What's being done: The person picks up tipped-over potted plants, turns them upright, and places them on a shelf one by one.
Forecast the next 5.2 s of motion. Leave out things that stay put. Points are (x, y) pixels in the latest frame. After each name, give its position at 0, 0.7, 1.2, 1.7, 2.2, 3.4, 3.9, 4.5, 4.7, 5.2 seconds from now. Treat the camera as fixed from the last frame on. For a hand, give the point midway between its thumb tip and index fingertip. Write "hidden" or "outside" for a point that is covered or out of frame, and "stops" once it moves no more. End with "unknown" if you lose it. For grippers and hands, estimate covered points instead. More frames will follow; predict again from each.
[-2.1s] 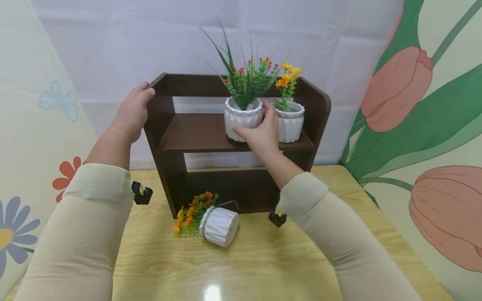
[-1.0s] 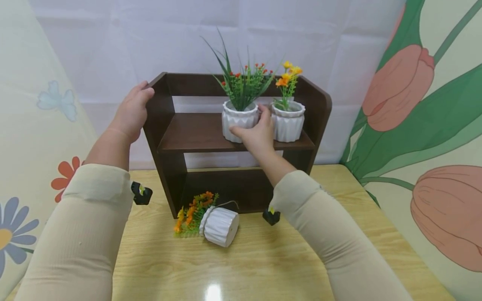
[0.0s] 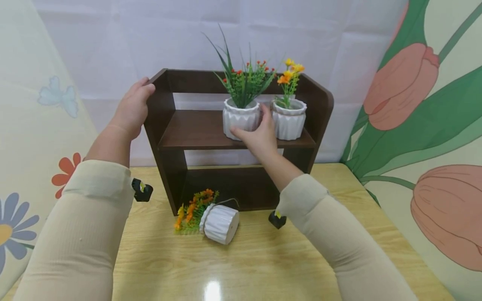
right hand: (238, 115) (243, 132) (241, 150) (235, 168) (226, 182) (209, 208) (206, 214) (204, 220) stops

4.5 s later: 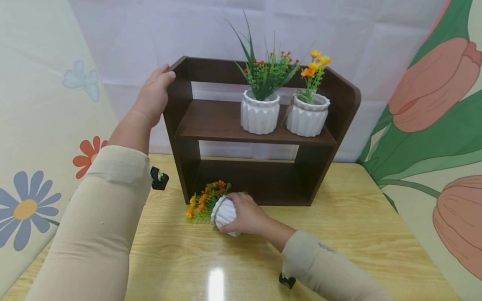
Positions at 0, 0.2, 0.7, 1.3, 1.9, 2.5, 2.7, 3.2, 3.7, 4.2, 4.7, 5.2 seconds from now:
white pot with bushy yellow and orange flowers: (226, 213) (226, 213) (226, 214) (227, 213) (229, 213) (236, 212) (238, 212) (242, 214) (246, 216) (251, 219) (255, 221) (257, 225)
right hand: (216, 212) (216, 212) (218, 212) (218, 212) (220, 211) (229, 211) (231, 211) (236, 213) (242, 216) (247, 220) (251, 224) (254, 228)

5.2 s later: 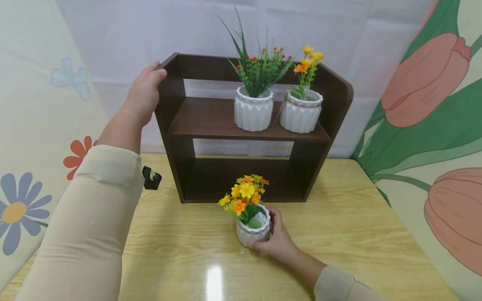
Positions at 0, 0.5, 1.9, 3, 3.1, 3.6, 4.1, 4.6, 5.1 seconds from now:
white pot with bushy yellow and orange flowers: (252, 222) (252, 224) (241, 202) (219, 153) (218, 148) (213, 128) (207, 112) (205, 108) (203, 106)
right hand: (249, 225) (250, 227) (236, 205) (215, 155) (213, 150) (208, 129) (203, 114) (199, 105) unknown

